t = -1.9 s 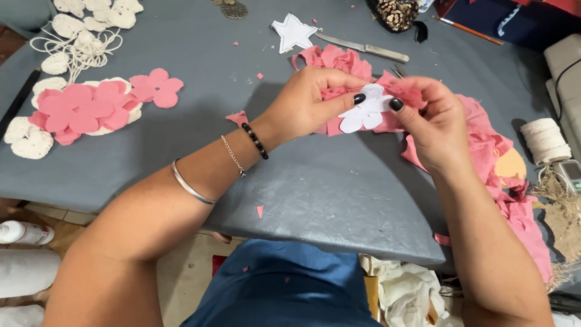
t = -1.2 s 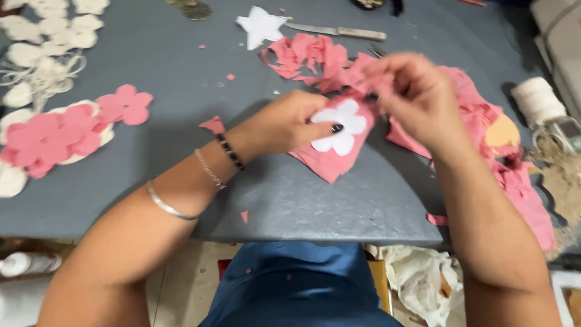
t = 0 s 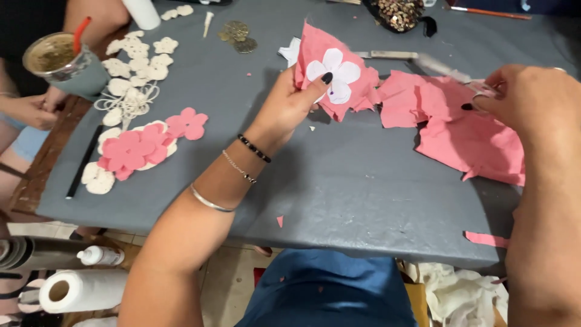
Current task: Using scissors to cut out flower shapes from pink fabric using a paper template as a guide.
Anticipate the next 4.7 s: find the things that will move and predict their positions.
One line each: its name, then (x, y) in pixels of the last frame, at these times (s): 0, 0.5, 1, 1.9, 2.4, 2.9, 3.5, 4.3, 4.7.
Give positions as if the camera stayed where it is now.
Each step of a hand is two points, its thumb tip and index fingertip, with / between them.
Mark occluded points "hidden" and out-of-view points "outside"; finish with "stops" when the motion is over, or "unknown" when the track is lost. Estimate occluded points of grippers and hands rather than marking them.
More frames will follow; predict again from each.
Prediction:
white paper flower template: (333, 76) (345, 80) (352, 87) (344, 139) (323, 107) (316, 97) (316, 109) (318, 114) (317, 121)
pink fabric piece: (334, 73) (344, 78) (358, 87) (366, 126) (322, 105) (318, 93) (317, 104) (321, 102) (321, 110)
large metal scissors: (458, 77) (403, 80) (441, 84) (464, 93) (444, 89) (379, 141) (374, 134) (373, 134) (369, 130)
left hand: (330, 77)/(332, 75) (345, 80)/(341, 65) (358, 94)/(354, 73) (362, 143)/(327, 127) (330, 95)/(311, 94) (325, 87)/(328, 60) (336, 93)/(328, 100) (338, 96)/(293, 92) (342, 107)/(294, 93)
right hand: (482, 102)/(493, 88) (395, 83)/(366, 116) (386, 99)/(397, 104) (384, 127)/(401, 116) (412, 126)/(409, 131) (361, 166)/(377, 170) (357, 161)/(372, 166) (356, 159)/(374, 164) (356, 161)/(376, 163)

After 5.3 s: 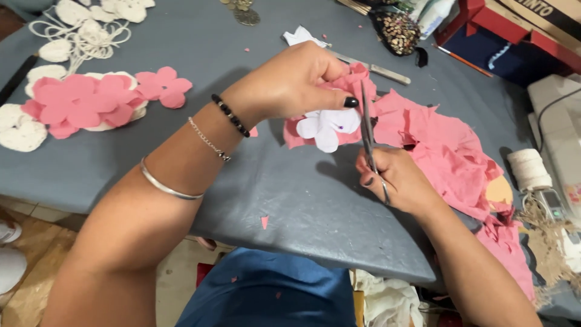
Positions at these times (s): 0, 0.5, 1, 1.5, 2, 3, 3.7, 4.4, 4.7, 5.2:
white paper flower template: (328, 123) (324, 122) (326, 126) (328, 133) (375, 130) (385, 135) (382, 117) (338, 34) (352, 36) (356, 59)
pink fabric piece: (334, 111) (327, 114) (331, 116) (331, 123) (371, 132) (387, 143) (384, 122) (335, 40) (352, 39) (356, 60)
large metal scissors: (369, 144) (370, 140) (368, 135) (369, 131) (444, 126) (464, 125) (455, 123) (386, 141) (366, 148) (373, 139)
left hand: (339, 102)/(310, 88) (345, 94)/(334, 102) (345, 99)/(336, 108) (348, 107)/(336, 114) (383, 107)/(384, 105) (376, 150)/(383, 139) (382, 126)/(344, 127) (337, 48)/(338, 30) (358, 59)/(347, 51) (367, 78)/(356, 61)
right hand: (363, 174)/(371, 177) (366, 171)/(365, 177) (361, 167)/(365, 175) (364, 164)/(366, 177) (382, 135)/(393, 133) (403, 138)/(402, 150) (396, 133)/(398, 133) (384, 172)/(368, 183) (375, 179)/(354, 194) (370, 171)/(359, 176)

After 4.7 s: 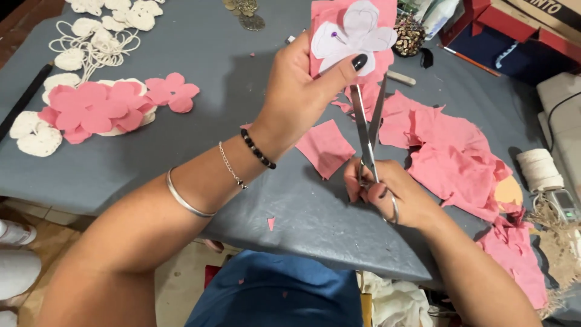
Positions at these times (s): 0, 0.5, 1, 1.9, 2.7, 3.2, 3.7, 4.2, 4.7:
white paper flower template: (353, 39) (358, 62) (358, 68) (361, 62) (347, 80) (348, 97) (352, 103) (349, 98) (349, 112)
pink fabric piece: (353, 42) (357, 63) (370, 68) (356, 63) (363, 80) (374, 91) (373, 97) (370, 88) (366, 102)
large metal scissors: (369, 150) (376, 141) (378, 134) (380, 134) (375, 143) (383, 137) (386, 140) (398, 137) (387, 143)
left hand: (360, 61)/(349, 54) (370, 80)/(358, 63) (371, 85)/(365, 64) (367, 88)/(340, 75) (376, 90)/(364, 90) (364, 87)/(364, 71) (367, 86)/(368, 80) (364, 76)/(372, 59) (364, 89)/(360, 75)
right hand: (378, 182)/(358, 196) (373, 173)/(363, 178) (371, 166)/(366, 178) (370, 167)/(373, 177) (364, 179)/(384, 179) (388, 178)/(381, 180) (377, 173)/(374, 181) (416, 166)/(387, 191) (391, 176)/(376, 187)

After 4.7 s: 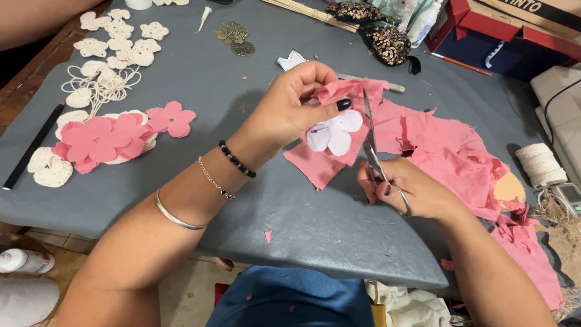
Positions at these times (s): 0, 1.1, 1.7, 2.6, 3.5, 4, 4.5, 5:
white paper flower template: (332, 127) (334, 138) (355, 176) (364, 183) (341, 104) (349, 128) (342, 137) (345, 139)
pink fabric piece: (347, 116) (349, 126) (365, 167) (377, 168) (358, 77) (370, 105) (365, 118) (365, 118)
large metal scissors: (372, 153) (412, 122) (451, 133) (452, 132) (382, 143) (390, 143) (390, 152) (383, 155)
left hand: (344, 105)/(339, 92) (339, 115)/(333, 87) (358, 162)/(364, 143) (366, 169)/(383, 167) (344, 93)/(356, 59) (355, 123)/(372, 92) (339, 126)/(359, 101) (341, 129)/(363, 107)
right hand: (376, 185)/(368, 196) (416, 142)/(375, 165) (379, 156)/(387, 149) (381, 151)/(387, 145) (371, 170)/(364, 172) (373, 183)/(369, 171) (375, 190)/(377, 174) (371, 196)/(371, 180)

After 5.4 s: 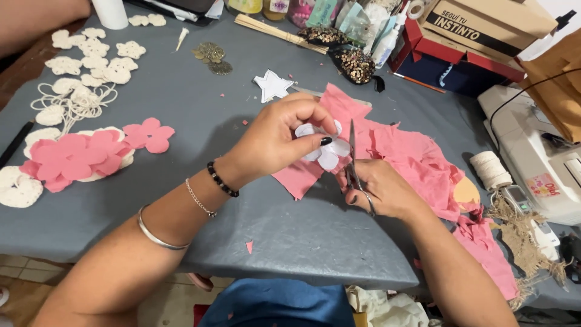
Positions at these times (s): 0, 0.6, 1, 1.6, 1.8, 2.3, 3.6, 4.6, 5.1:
white paper flower template: (323, 146) (325, 147) (322, 148) (322, 146) (321, 146) (319, 142) (304, 154) (300, 147) (301, 160)
pink fabric piece: (336, 127) (335, 135) (331, 137) (329, 133) (332, 134) (329, 128) (314, 145) (309, 140) (305, 158)
large metal scissors: (352, 167) (346, 163) (343, 156) (339, 146) (340, 150) (342, 151) (340, 158) (338, 154) (335, 158)
left hand: (325, 138)/(333, 131) (330, 141)/(338, 129) (331, 136)/(336, 123) (329, 129)/(329, 117) (330, 129)/(331, 114) (329, 126)/(329, 107) (319, 133)/(305, 108) (312, 127)/(302, 102) (321, 138)/(307, 114)
right hand: (343, 203)/(344, 189) (339, 192)/(339, 193) (333, 186)/(327, 199) (327, 185)/(321, 200) (325, 184)/(321, 207) (331, 183)/(333, 207) (337, 190)/(344, 195) (338, 188)/(341, 197) (332, 191)/(344, 194)

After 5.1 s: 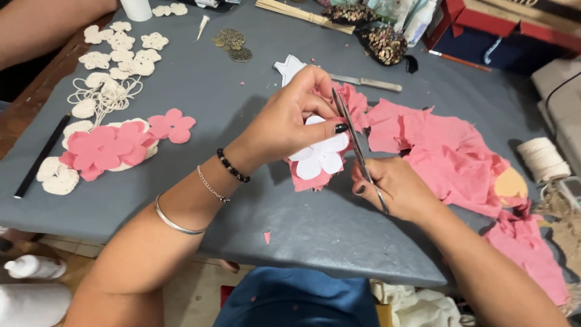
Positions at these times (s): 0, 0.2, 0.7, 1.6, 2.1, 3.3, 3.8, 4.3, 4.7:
white paper flower template: (319, 151) (318, 149) (334, 174) (349, 141) (344, 130) (328, 95) (324, 96) (327, 91) (324, 87)
pink fabric piece: (322, 149) (321, 152) (333, 170) (342, 134) (339, 128) (317, 102) (315, 101) (318, 99) (315, 94)
large metal scissors: (357, 148) (354, 145) (395, 147) (412, 135) (414, 134) (352, 139) (354, 139) (360, 142) (362, 143)
left hand: (340, 127)/(325, 102) (339, 124)/(323, 98) (358, 155)/(347, 137) (353, 129)/(352, 124) (360, 152)/(352, 145) (347, 112)/(344, 86) (341, 115)/(342, 89) (344, 115)/(343, 98) (341, 110)/(339, 88)
right hand: (352, 183)/(366, 186) (350, 180)/(365, 186) (345, 179)/(345, 174) (361, 153)/(366, 149) (361, 152)/(368, 152) (343, 171)/(344, 181) (346, 177)/(351, 189) (352, 180)/(362, 193) (355, 181)/(363, 189)

